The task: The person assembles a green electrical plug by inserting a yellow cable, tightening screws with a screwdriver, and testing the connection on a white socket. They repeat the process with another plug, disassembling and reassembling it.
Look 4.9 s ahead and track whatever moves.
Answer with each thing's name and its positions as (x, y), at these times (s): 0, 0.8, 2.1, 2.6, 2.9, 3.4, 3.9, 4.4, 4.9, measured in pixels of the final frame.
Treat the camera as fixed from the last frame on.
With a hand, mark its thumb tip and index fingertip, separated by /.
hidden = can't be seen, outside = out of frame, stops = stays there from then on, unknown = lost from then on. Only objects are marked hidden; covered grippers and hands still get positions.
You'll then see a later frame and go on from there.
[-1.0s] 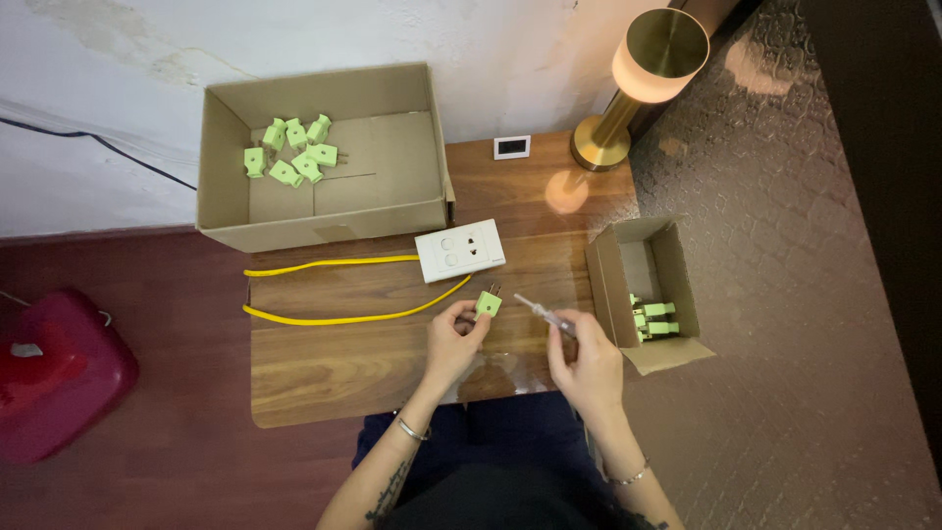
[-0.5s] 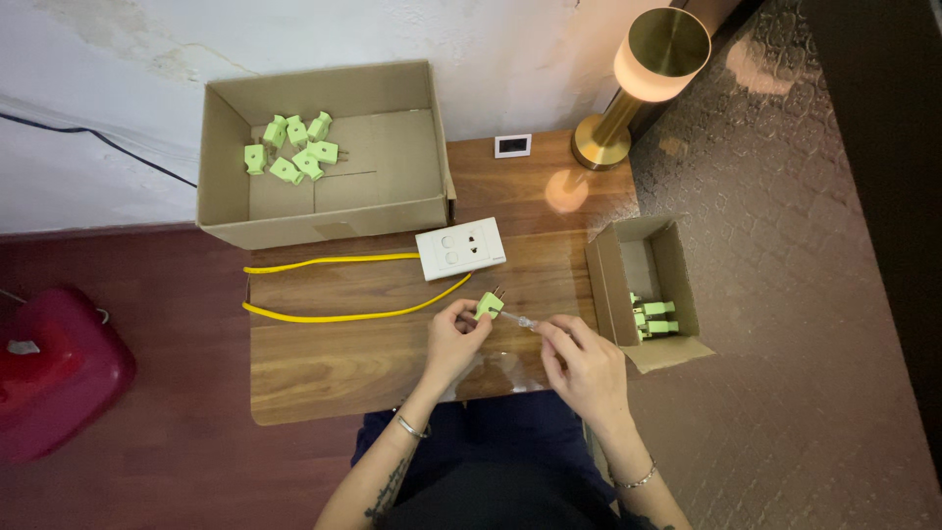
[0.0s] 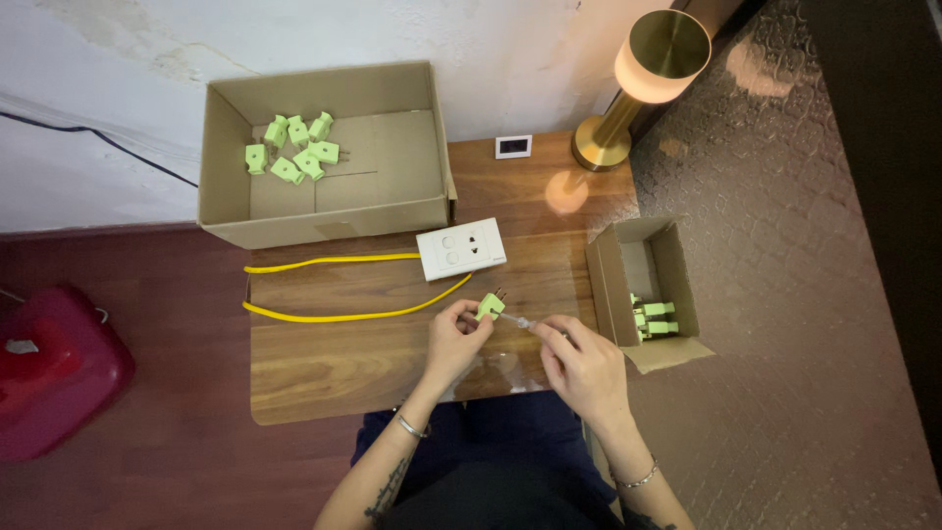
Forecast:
right hand: (552, 341)/(534, 334) (546, 340)/(533, 334) (520, 344)/(522, 322) (523, 336)/(528, 309) (529, 341)/(528, 312) (527, 339)/(529, 330) (528, 337)/(528, 314) (533, 345)/(531, 318) (525, 339)/(528, 320)

